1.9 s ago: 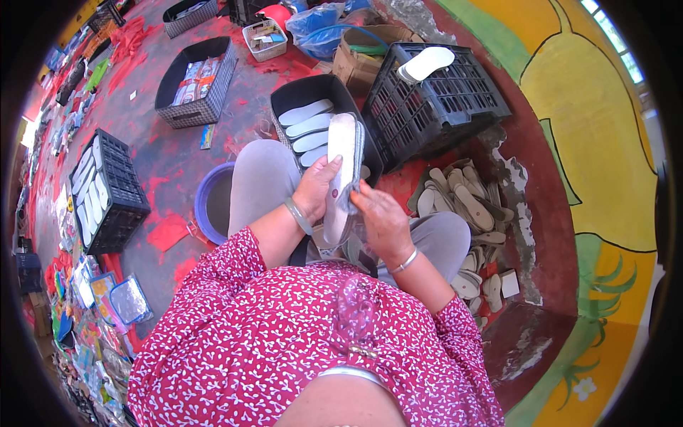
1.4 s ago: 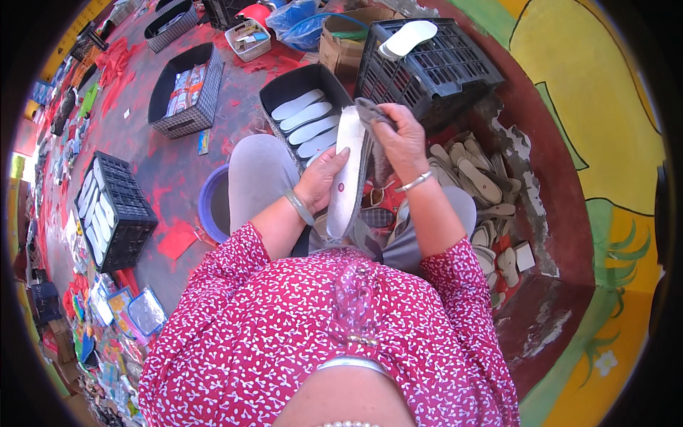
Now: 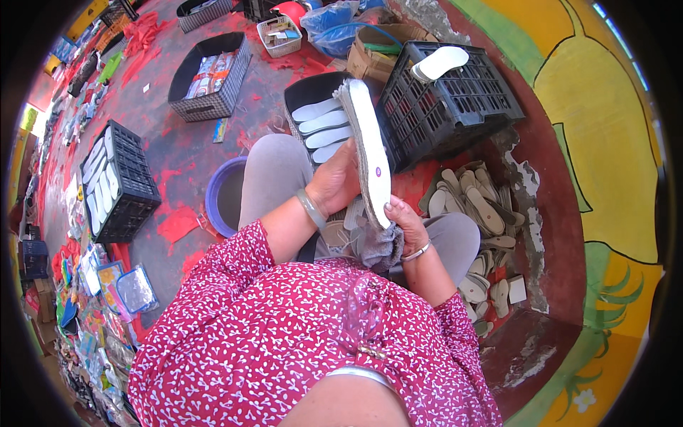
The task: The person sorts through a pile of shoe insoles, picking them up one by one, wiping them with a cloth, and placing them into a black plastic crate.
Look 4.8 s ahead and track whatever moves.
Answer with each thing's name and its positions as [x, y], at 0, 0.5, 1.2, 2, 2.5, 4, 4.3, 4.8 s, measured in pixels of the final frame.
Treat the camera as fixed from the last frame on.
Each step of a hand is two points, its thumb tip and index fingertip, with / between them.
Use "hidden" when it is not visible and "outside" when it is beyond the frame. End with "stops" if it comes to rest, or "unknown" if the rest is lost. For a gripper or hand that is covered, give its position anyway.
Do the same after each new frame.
stack of white insoles with red sticker: [368, 153] [364, 154] [368, 185] [366, 180] [353, 161] [388, 177] [379, 166] [377, 165]
gray wiping cloth: [381, 243] [389, 240] [381, 161] [388, 141] [369, 206] [417, 166] [441, 173] [421, 166]
left hand: [353, 138]/[378, 138] [353, 127]/[368, 128] [374, 154]/[385, 150] [368, 148]/[379, 147] [342, 132]/[350, 133] [385, 185]/[391, 171] [377, 169]/[382, 156] [378, 169]/[381, 159]
right hand: [383, 205]/[369, 196] [394, 199]/[385, 205] [388, 151]/[396, 124] [391, 153]/[393, 127] [381, 218]/[369, 200] [429, 192]/[426, 170] [443, 190]/[448, 171] [433, 185]/[431, 163]

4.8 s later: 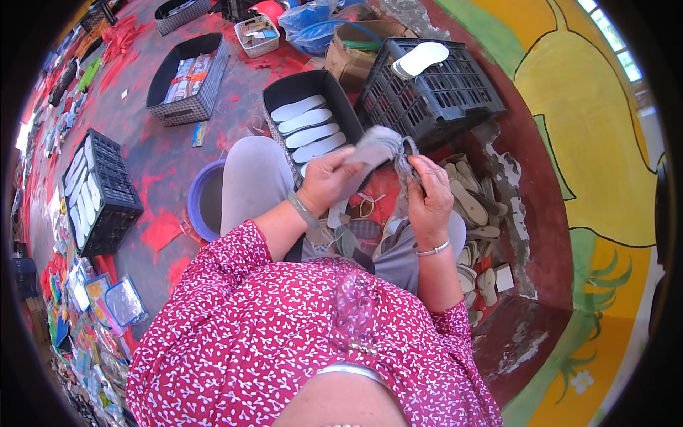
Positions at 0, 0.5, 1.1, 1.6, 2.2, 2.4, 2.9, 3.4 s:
stack of white insoles with red sticker: [361, 162] [352, 182] [339, 156] [332, 152] [320, 145] [332, 151] [350, 164] [360, 165]
gray wiping cloth: [404, 162] [373, 145] [356, 207] [353, 218] [361, 202] [438, 140] [439, 101] [439, 101]
left hand: [362, 166]/[364, 156] [358, 155]/[366, 153] [326, 129]/[338, 129] [309, 123]/[326, 121] [295, 121]/[316, 119] [309, 124]/[328, 123] [337, 138]/[345, 133] [362, 156]/[362, 142]
right hand: [417, 180]/[415, 159] [384, 163]/[381, 137] [372, 231]/[362, 215] [373, 229]/[364, 214] [378, 220]/[368, 207] [441, 152]/[446, 134] [407, 114]/[408, 105] [363, 174]/[369, 157]

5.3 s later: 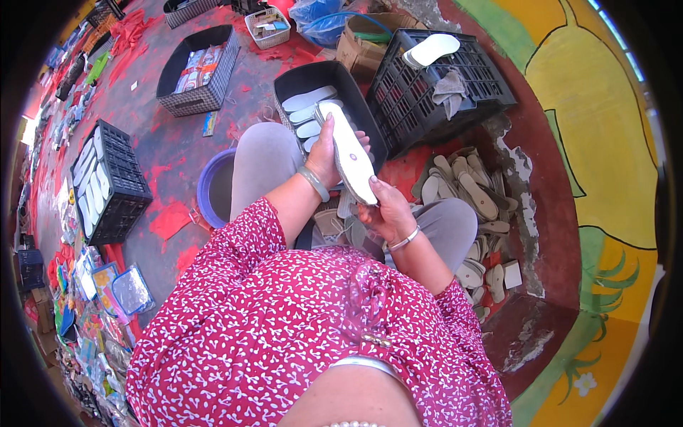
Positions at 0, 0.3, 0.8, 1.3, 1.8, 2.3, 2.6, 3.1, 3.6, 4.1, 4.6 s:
stack of white insoles with red sticker: [348, 152] [358, 148] [383, 184] [382, 187] [382, 187] [380, 188] [380, 190] [379, 195] [398, 175] [385, 160] [391, 190]
left hand: [329, 115]/[353, 125] [360, 136]/[363, 128] [385, 190]/[390, 171] [385, 195]/[390, 180] [382, 196]/[389, 177] [381, 194]/[386, 180] [381, 200]/[389, 185] [377, 207]/[388, 193] [354, 133]/[373, 146] [352, 135]/[353, 129] [363, 192]/[364, 182]
right hand: [376, 175]/[360, 186] [380, 177]/[367, 184] [408, 166]/[411, 167] [409, 171]/[417, 168] [409, 172]/[420, 162] [414, 170]/[423, 166] [417, 168]/[422, 168] [414, 178]/[419, 158] [443, 181]/[440, 173] [425, 178]/[420, 170] [435, 189]/[434, 179]

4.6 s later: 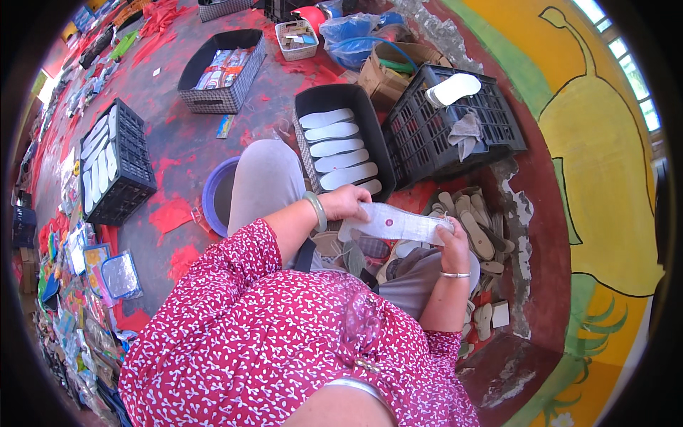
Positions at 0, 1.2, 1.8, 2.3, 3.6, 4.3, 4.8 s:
stack of white insoles with red sticker: [398, 224] [366, 162] [352, 203] [351, 206] [352, 191] stops
stack of white insoles with gray edges: hidden hidden [431, 229] [431, 229] [431, 229] [432, 231] [440, 240]
left hand: [369, 221]/[370, 211] [319, 109]/[321, 101] [333, 126]/[338, 126] [339, 133]/[344, 132] [351, 134]/[354, 135] [363, 139]/[364, 140] [356, 143]/[358, 144]
right hand: [438, 227]/[438, 217] [372, 167]/[373, 169] [347, 203]/[347, 204] [348, 199]/[346, 201] [465, 267]/[467, 266] [412, 249]/[413, 250] [432, 264]/[436, 264]

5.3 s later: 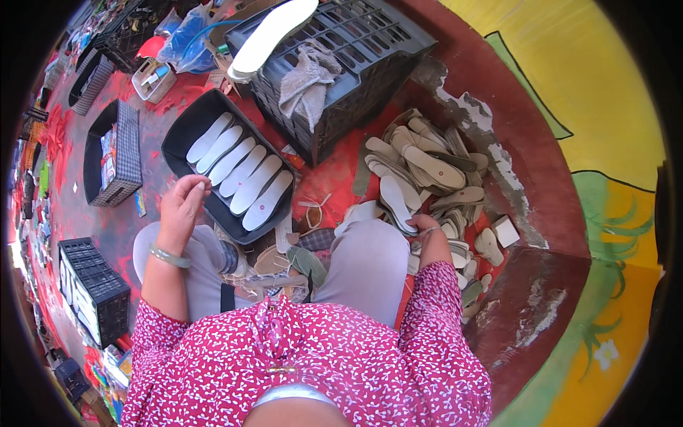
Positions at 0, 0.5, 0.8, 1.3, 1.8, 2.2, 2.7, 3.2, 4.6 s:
stack of white insoles with gray edges: [397, 205] [365, 295] [144, 316] [172, 318] [200, 310] [197, 313] [192, 307] [196, 315] [205, 258]
left hand: [200, 186]/[206, 182] [229, 217]/[240, 195] [188, 245]/[216, 210] [249, 255]/[255, 227] [265, 265]/[277, 244] [263, 262]/[275, 243] [261, 258]/[271, 238] [262, 266]/[274, 246] [215, 242]/[205, 195]
right hand: [406, 220]/[403, 220] [414, 239]/[405, 200] [253, 270]/[241, 242] [250, 226]/[251, 203] [283, 201]/[284, 185] [281, 203]/[275, 181] [278, 207]/[273, 191] [275, 208]/[272, 195] [337, 179]/[340, 159]

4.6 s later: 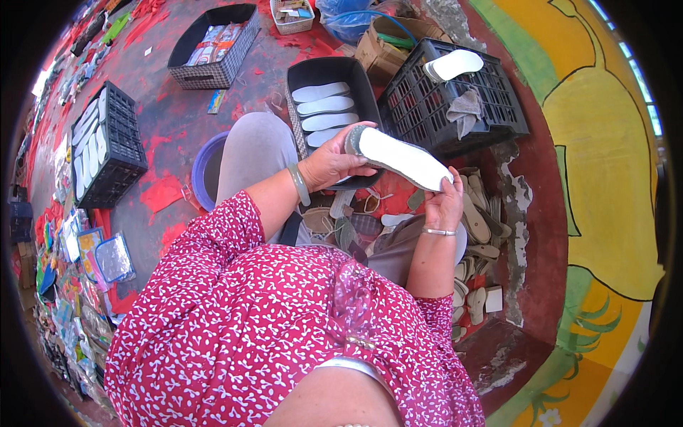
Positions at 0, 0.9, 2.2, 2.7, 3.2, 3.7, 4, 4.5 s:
stack of white insoles with gray edges: [399, 158] [393, 165] [346, 141] [343, 153] [343, 158] [362, 157] [352, 143] [356, 143]
left hand: [368, 159]/[374, 124] [353, 133]/[360, 133] [348, 127]/[352, 106] [356, 131]/[364, 131] [354, 136]/[366, 140] [362, 139]/[371, 148] [352, 133]/[361, 137] [352, 129]/[362, 134]
right hand: [445, 179]/[451, 168] [457, 176]/[449, 169] [384, 181]/[382, 172] [357, 189]/[352, 173] [368, 182]/[354, 182] [372, 175]/[367, 171] [365, 178]/[368, 169] [366, 182]/[362, 179]

